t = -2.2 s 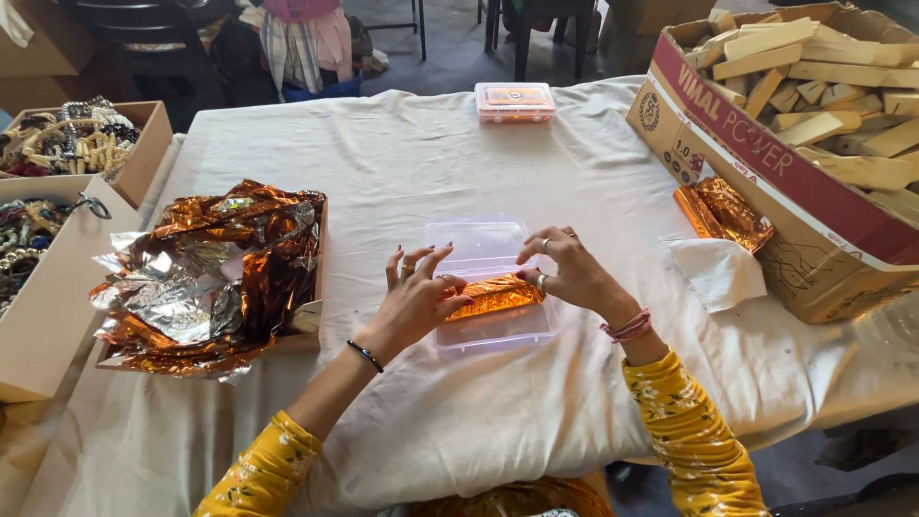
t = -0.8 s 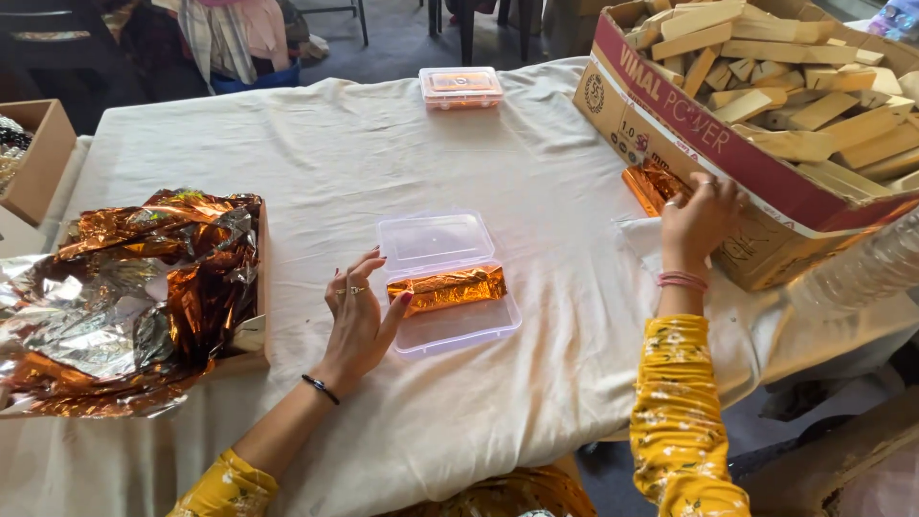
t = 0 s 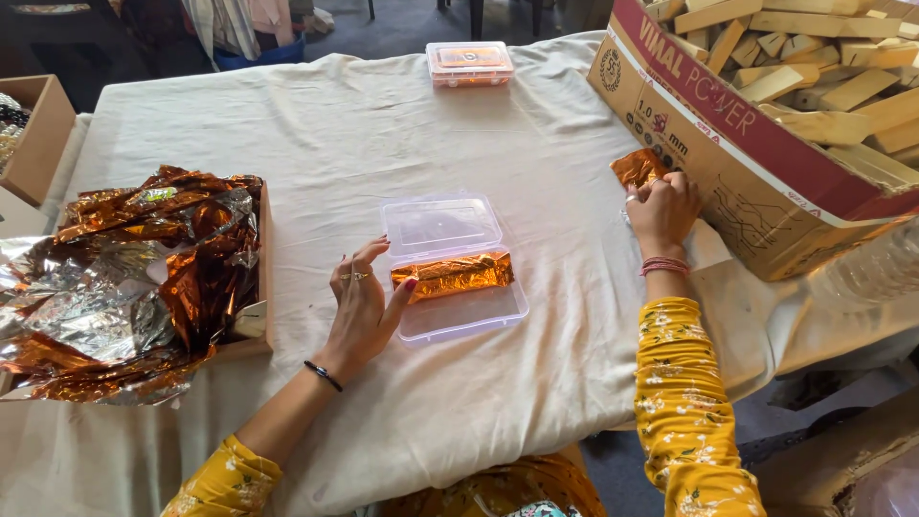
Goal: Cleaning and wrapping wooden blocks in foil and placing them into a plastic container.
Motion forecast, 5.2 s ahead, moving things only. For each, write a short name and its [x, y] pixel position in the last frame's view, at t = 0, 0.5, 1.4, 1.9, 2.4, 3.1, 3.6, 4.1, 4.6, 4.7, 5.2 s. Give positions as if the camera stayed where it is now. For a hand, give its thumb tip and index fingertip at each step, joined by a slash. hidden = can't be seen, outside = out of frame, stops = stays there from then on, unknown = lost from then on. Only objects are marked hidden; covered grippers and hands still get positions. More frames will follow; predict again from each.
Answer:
orange foil-wrapped block: [649, 178] [648, 179] [493, 268] [451, 287] [426, 275] [438, 307] stops
left hand: [410, 283]/[384, 244] [411, 283]/[383, 245] [450, 313]/[404, 239] [432, 304]/[427, 262] [411, 281]/[412, 264] [435, 320]/[421, 296] [432, 308]/[421, 299] [419, 296]/[411, 289] [421, 318]/[406, 321] [423, 316]/[404, 310] [422, 305]/[419, 296]
right hand: [636, 189]/[640, 193] [650, 192]/[662, 175] [509, 267]/[493, 249] [475, 279]/[457, 277] [460, 296]/[444, 260] [474, 305]/[465, 288] [469, 294]/[469, 284] [489, 287]/[480, 265] [510, 294]/[507, 285] [509, 293]/[505, 283] [496, 293]/[492, 278]

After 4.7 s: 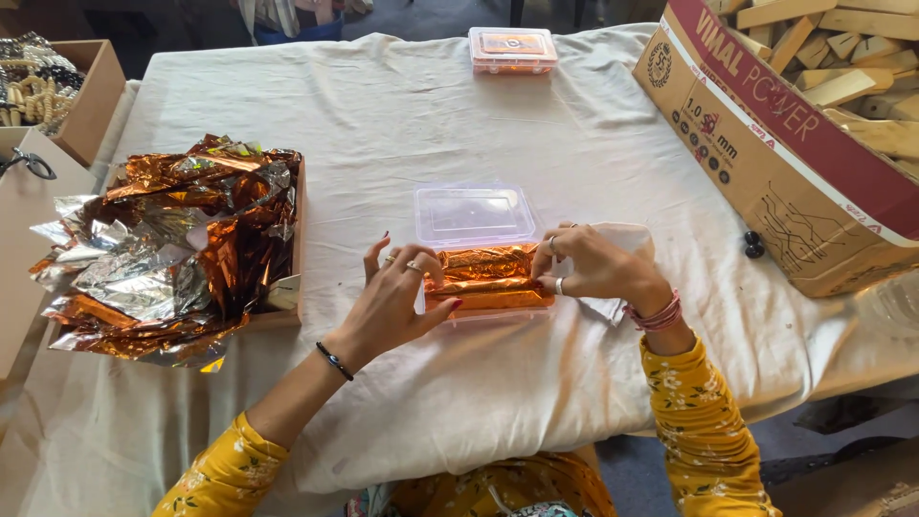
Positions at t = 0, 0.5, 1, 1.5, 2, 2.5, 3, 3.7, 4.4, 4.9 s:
left hand: [453, 302]/[434, 294] [453, 291]/[450, 282] [452, 287]/[445, 287] [443, 290]/[435, 283] [424, 263]/[413, 231] [424, 267]/[426, 258] [404, 251]/[394, 235] [475, 315]/[474, 263] [465, 301]/[462, 254] [465, 300]/[463, 253]
right hand: [542, 287]/[539, 275] [529, 285]/[525, 269] [527, 277]/[525, 270] [540, 275]/[537, 267] [542, 251]/[528, 214] [535, 274]/[523, 216] [576, 186]/[544, 212] [498, 289]/[514, 256] [503, 308]/[474, 239] [501, 299]/[476, 238]

